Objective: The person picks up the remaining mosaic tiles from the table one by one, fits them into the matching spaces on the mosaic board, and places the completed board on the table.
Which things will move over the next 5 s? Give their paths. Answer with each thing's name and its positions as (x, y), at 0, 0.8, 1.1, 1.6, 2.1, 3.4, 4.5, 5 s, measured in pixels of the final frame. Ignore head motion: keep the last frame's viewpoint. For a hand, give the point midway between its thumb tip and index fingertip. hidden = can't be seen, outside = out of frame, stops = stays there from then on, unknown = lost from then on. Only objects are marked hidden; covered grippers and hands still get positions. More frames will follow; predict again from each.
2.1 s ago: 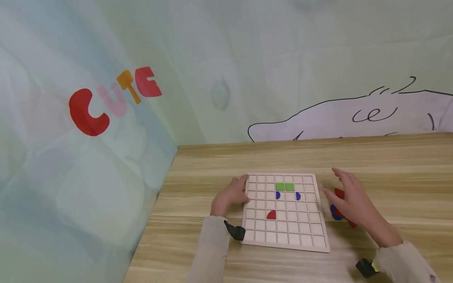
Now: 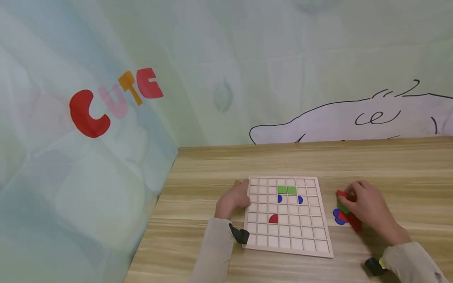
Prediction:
red quarter-circle tile: (342, 194) (328, 190) (322, 192) (304, 201) (290, 212) (273, 227) stops
right hand: (331, 196) (320, 193) (314, 195) (297, 203) (282, 214) (265, 226) (267, 226) (278, 220)

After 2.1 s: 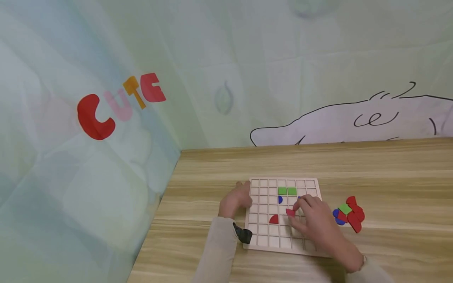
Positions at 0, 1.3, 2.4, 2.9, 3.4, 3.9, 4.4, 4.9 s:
red quarter-circle tile: (290, 212) (273, 227) stops
right hand: (282, 214) (266, 226) (267, 226) (278, 220) (314, 206) (343, 209) (346, 208) (347, 209)

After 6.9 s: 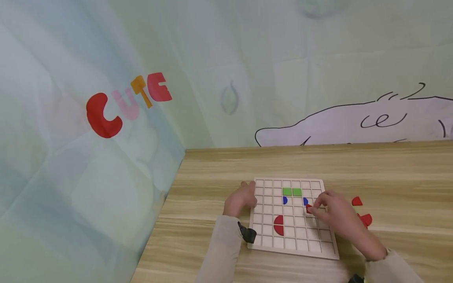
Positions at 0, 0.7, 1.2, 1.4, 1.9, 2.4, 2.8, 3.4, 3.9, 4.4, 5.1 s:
red quarter-circle tile: (309, 209) (289, 218) stops
right hand: (302, 210) (283, 218) (280, 219) (281, 218) (281, 219) (282, 218) (300, 216) (338, 216) (357, 219) stops

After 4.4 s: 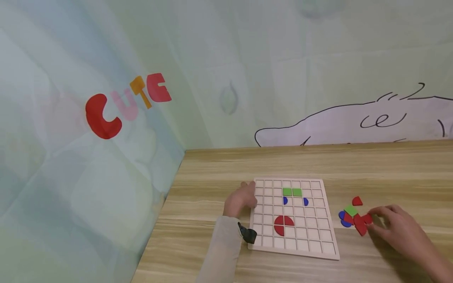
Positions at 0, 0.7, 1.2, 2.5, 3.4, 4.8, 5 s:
red quarter-circle tile: (367, 219) (368, 219) (364, 211) (304, 224) (290, 230) stops
right hand: (356, 219) (357, 219) (351, 212) (294, 225) (281, 232) (279, 229) (279, 229)

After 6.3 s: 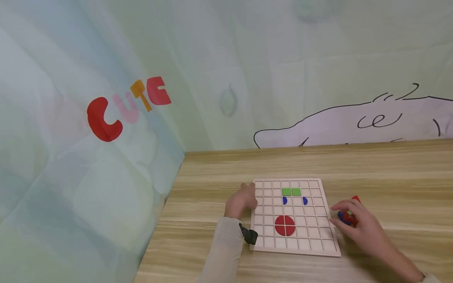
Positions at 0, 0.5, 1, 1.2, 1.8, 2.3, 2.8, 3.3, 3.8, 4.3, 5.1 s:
blue semicircle tile: hidden hidden (344, 222) (344, 221) (344, 224) (343, 222) (344, 222) (342, 220) (330, 211) (311, 206) (292, 208)
right hand: (320, 214) (329, 213) (332, 221) (332, 222) (334, 222) (334, 224) (333, 222) (331, 220) (319, 212) (301, 208) (282, 209)

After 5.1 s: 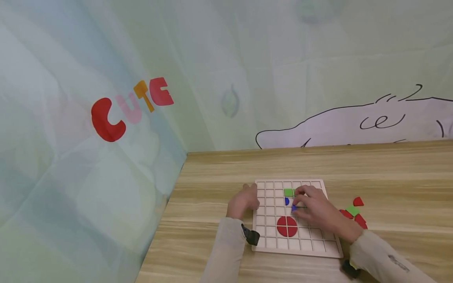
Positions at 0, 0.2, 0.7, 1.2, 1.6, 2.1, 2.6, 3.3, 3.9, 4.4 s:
right hand: (284, 209) (282, 210) (279, 209) (278, 210) (278, 210) (279, 209) (284, 208) (330, 195) (343, 200) (345, 201)

